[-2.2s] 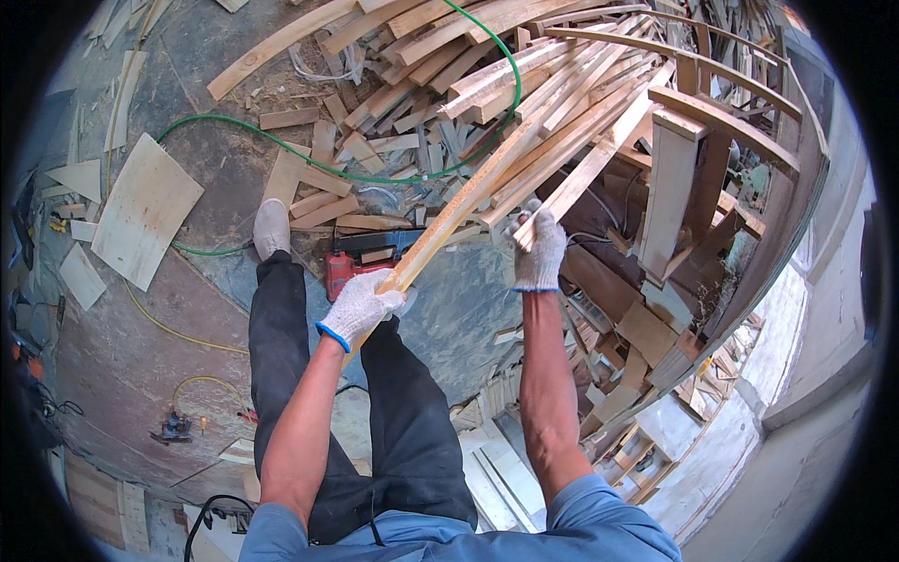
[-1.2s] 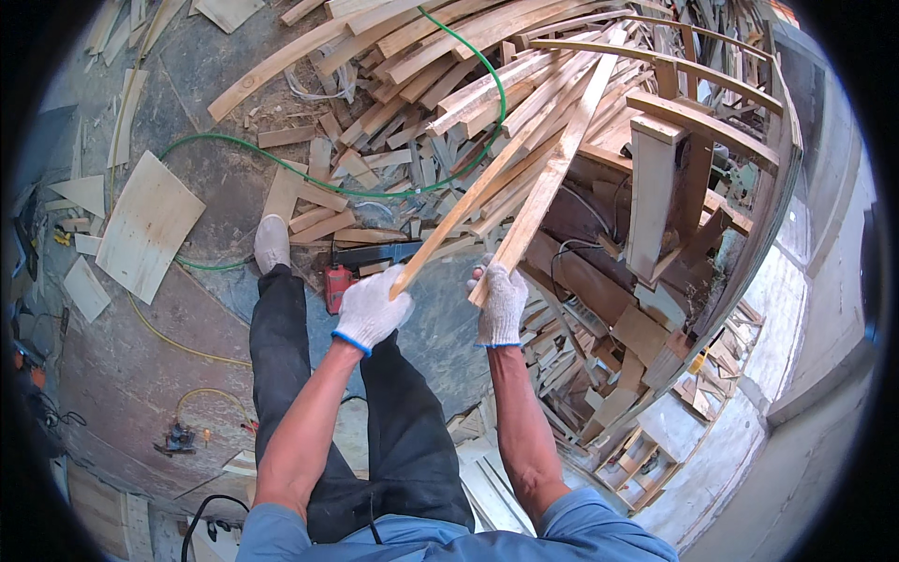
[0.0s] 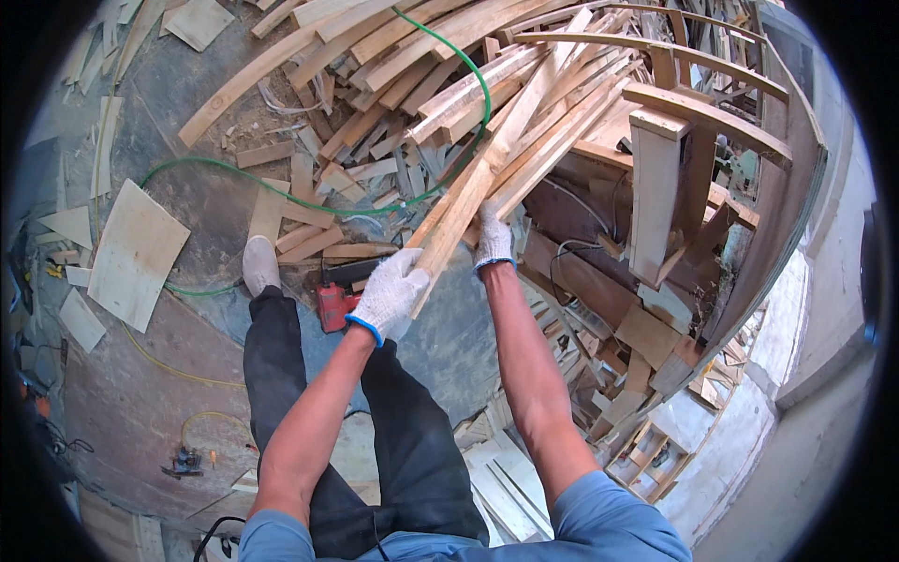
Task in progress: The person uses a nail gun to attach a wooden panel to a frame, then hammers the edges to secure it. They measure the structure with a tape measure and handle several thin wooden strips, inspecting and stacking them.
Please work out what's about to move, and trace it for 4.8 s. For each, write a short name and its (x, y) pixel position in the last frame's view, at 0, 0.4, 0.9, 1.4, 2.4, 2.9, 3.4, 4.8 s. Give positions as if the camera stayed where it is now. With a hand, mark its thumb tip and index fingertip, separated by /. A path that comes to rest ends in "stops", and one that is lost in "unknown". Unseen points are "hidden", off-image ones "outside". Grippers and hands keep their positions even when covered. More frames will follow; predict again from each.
wooden strip with a dark knot: (489, 162) (486, 160) (485, 162) (486, 156) (480, 145) (487, 136) (477, 142) (483, 148)
pale thin wooden strip: (562, 140) (557, 163) (546, 182) (548, 190) (512, 153) (486, 154) (483, 155) (494, 155)
yellow-orange wooden strip: hidden hidden hidden (532, 151) (532, 151) (551, 169) (547, 184) (575, 151)
left hand: (426, 273)/(421, 260) (424, 265)/(417, 255) (424, 259)/(415, 243) (423, 255)/(417, 244) (451, 260)/(443, 230) (416, 238)/(416, 211) (428, 241)/(428, 216) (418, 236)/(418, 214)
right hand: (487, 201)/(478, 208) (529, 237)/(494, 228) (504, 257)/(472, 250) (504, 264)/(486, 267) (495, 242)/(483, 239) (521, 214)/(487, 204) (504, 251)/(478, 246) (480, 212)/(468, 215)

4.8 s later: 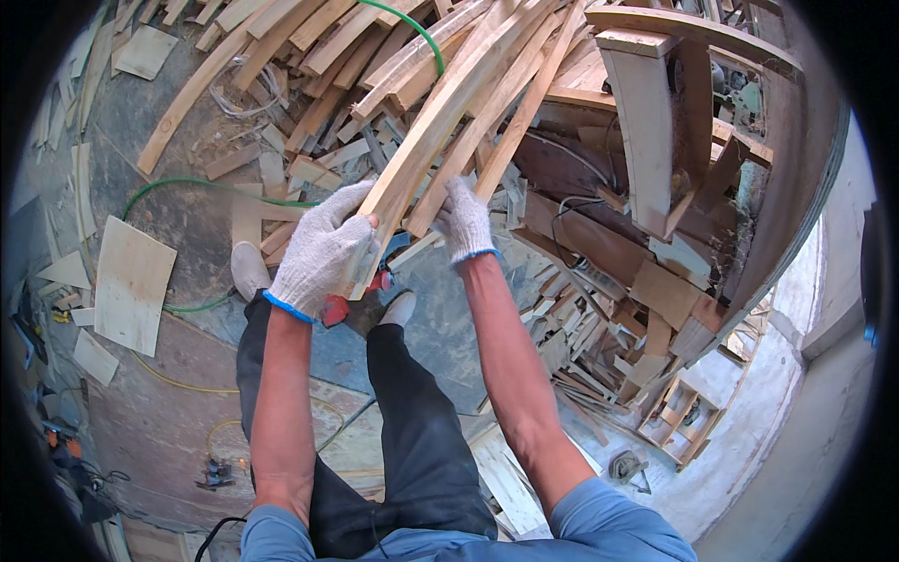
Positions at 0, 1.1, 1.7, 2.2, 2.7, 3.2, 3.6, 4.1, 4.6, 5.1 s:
wooden strip with a dark knot: (433, 107) (434, 97) (444, 95) (523, 123) (508, 84) hidden hidden hidden hidden hidden
pale thin wooden strip: (447, 112) (474, 111) (530, 149) (535, 144) (541, 144) (532, 130) (535, 139) (517, 141) (542, 158) (529, 148)
whitish wooden strip: hidden hidden hidden hidden hidden hidden hidden (517, 25) (517, 25) (502, 55)
left hand: (373, 217)/(376, 192) (413, 240)/(405, 195) (454, 272)/(454, 215) (456, 276)/(454, 216) (460, 281)/(461, 218) (457, 280)/(455, 215) (459, 286)/(458, 218) (467, 284)/(466, 218) (473, 286)/(466, 225) (477, 285)/(469, 223)
right hand: (457, 178)/(446, 184) (494, 128)/(464, 122) (464, 136)/(445, 147) (510, 142)/(506, 141) (439, 87)/(450, 79) (474, 119)/(489, 98) (494, 117)/(513, 127) (446, 68)/(430, 91) (426, 86)/(409, 103) (488, 101)/(472, 115)

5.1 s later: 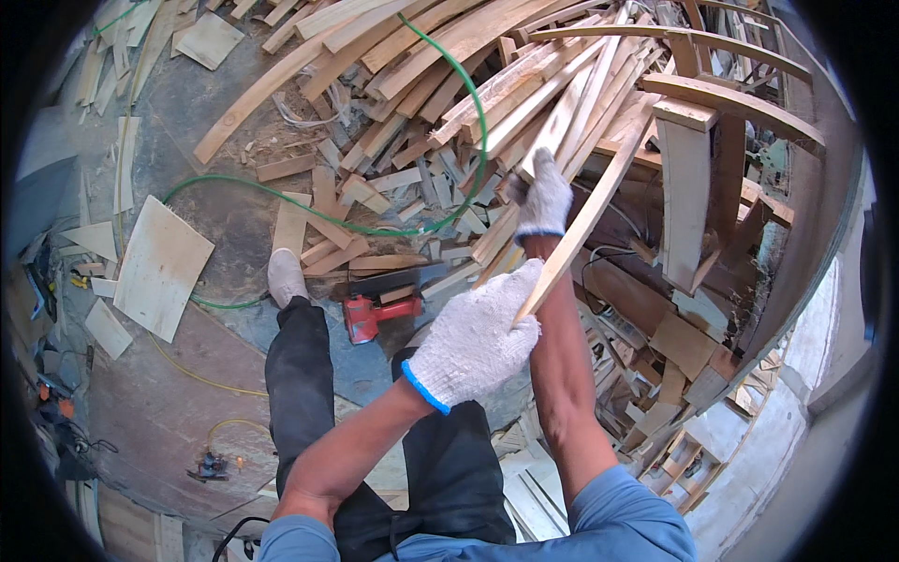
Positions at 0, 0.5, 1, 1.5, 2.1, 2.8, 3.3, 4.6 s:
pale thin wooden strip: (593, 208) (601, 220) (599, 229) (589, 212) (598, 209) (599, 239) (541, 290) hidden
whitish wooden strip: (565, 110) (572, 168) (581, 145) hidden hidden hidden hidden hidden
pinkish pale wooden strip: hidden hidden hidden (563, 108) (616, 136) (595, 164) (558, 271) (558, 245)
left hand: (532, 325)/(530, 268) (533, 331)/(531, 277) (534, 340)/(531, 284) (529, 335)/(525, 279) (535, 332)/(532, 281) (506, 378)/(507, 319) (449, 448)/(449, 392) (372, 248)/(368, 236)
right hand: (549, 153)/(531, 164) (551, 271)/(538, 266) (563, 191)/(557, 191) (537, 140)/(518, 150) (605, 247)/(591, 246) (537, 312)/(510, 307) (497, 393)/(475, 402) (707, 371)/(717, 345)

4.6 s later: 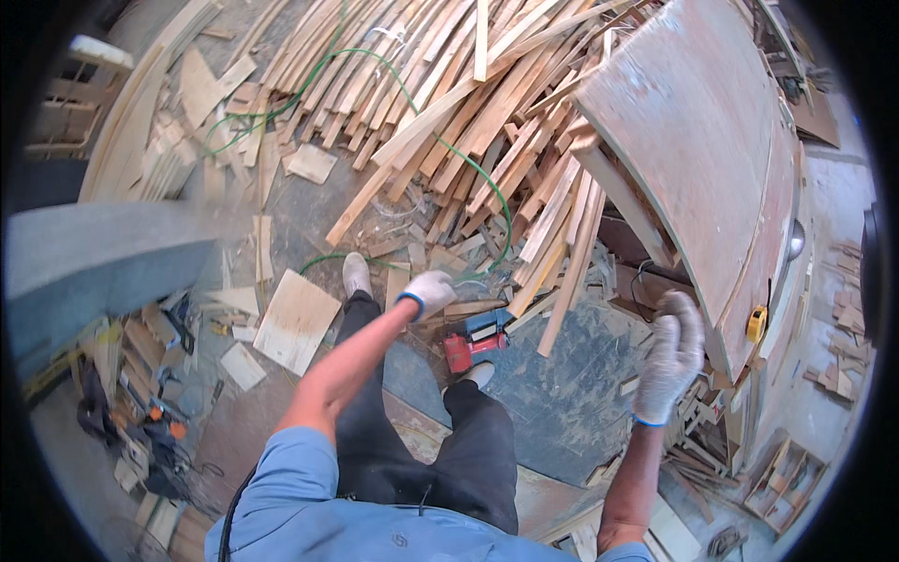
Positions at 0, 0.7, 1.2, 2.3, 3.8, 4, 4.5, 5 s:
long tan wooden strip: (400, 157) (400, 157) (400, 157) (446, 138) (504, 62) (495, 71) (502, 104) (467, 131)
long pale wooden strip with brown patch: (457, 96) (464, 91) (494, 91) (525, 81) stops
left hand: (448, 290)/(447, 284) (383, 171)/(379, 167) (421, 182)/(423, 190) (356, 244)/(349, 242) (406, 188)/(409, 199) (402, 170)/(407, 181) (461, 184)/(461, 187) (395, 237)/(415, 260)
right hand: (664, 313)/(670, 292) (699, 201)/(709, 191) (690, 199)/(701, 194) (692, 203)/(703, 194) (659, 184)/(675, 168) (655, 181)/(674, 163) (651, 164)/(669, 147) (656, 171)/(674, 156)

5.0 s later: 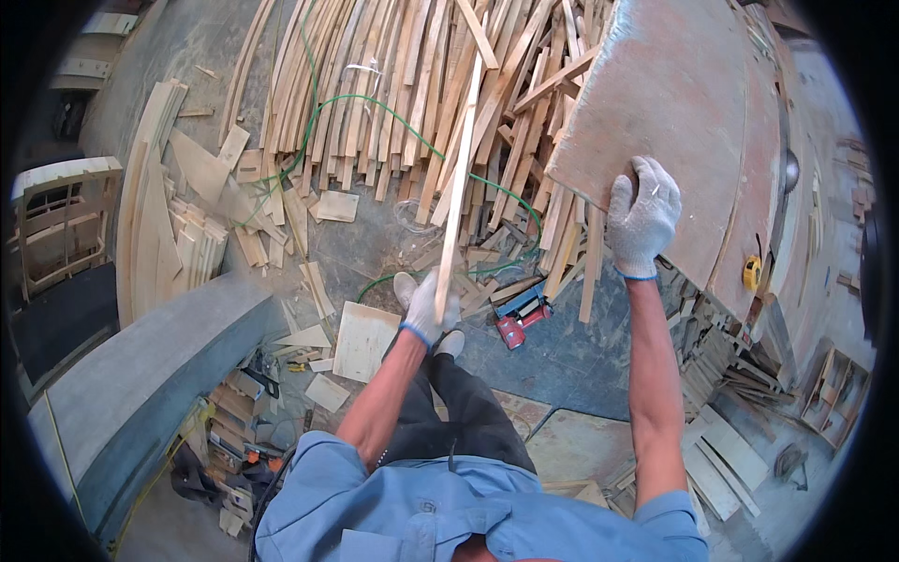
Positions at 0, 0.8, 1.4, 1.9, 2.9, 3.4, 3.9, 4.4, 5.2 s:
long tan wooden strip: (462, 162) (393, 272) (641, 153) (675, 113) (709, 65) stops
long pale wooden strip with brown patch: (497, 81) (497, 81) (497, 81) (497, 81) (497, 81) (497, 81) (487, 88) (473, 86) (465, 27)
left hand: (434, 269)/(455, 281) (393, 425)/(426, 445) (545, 358)/(542, 333) (463, 382)/(469, 374) (425, 282)/(427, 290) (393, 245)/(399, 244) (394, 231)/(400, 232) (397, 235)/(403, 235) (412, 214)/(416, 221)
right hand: (624, 179)/(638, 161) (625, 161)/(634, 149) (591, 303)/(563, 295) (640, 267)/(623, 271) (464, 251)/(463, 256) (454, 214)/(467, 223) (457, 199)/(472, 210) (437, 198)/(453, 210) (438, 192)/(433, 203)

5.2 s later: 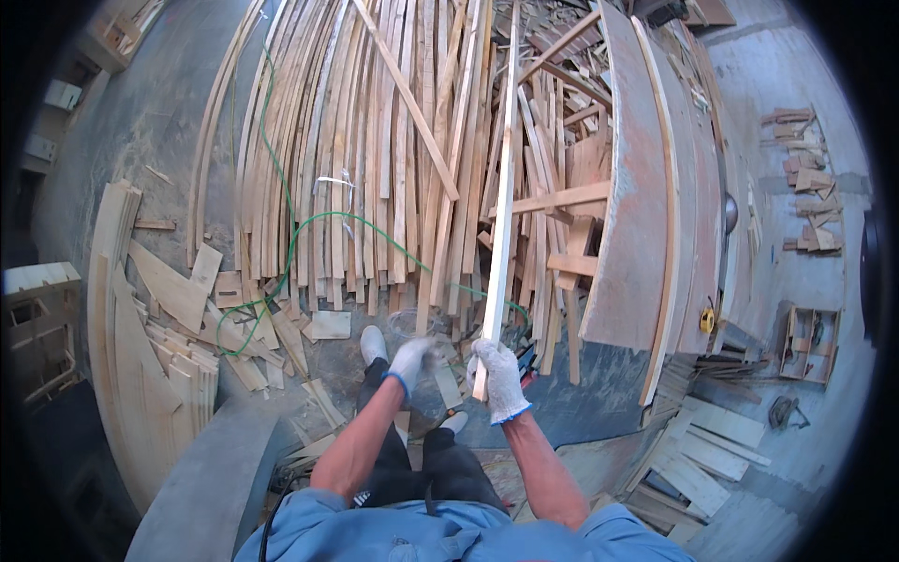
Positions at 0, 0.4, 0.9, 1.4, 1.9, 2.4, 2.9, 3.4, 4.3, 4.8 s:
long tan wooden strip: (671, 190) (671, 190) (671, 190) (671, 190) (671, 190) (671, 190) (662, 212) (649, 215) (642, 344) (648, 373)
long pale wooden strip with brown patch: (503, 204) (527, 260) (570, 238) (617, 294) (632, 350) (591, 325) (607, 319) (609, 306) (584, 388) (586, 398)
left hand: (431, 341)/(435, 345) (498, 247)/(515, 255) (534, 273)/(544, 272) (589, 352)/(596, 366) (574, 413)/(573, 412) (589, 361)/(587, 358) (555, 428)/(552, 425) (557, 426)/(555, 425) (555, 432)/(551, 427) (571, 442)/(550, 411)
right hand: (480, 343)/(474, 349) (532, 417)/(474, 430) (549, 460)/(518, 464) (538, 495)/(529, 484) (524, 508)/(538, 504) (597, 450)/(603, 441) (617, 335)/(613, 335) (600, 351)/(596, 350) (613, 387)/(600, 391) (601, 442)/(597, 430)

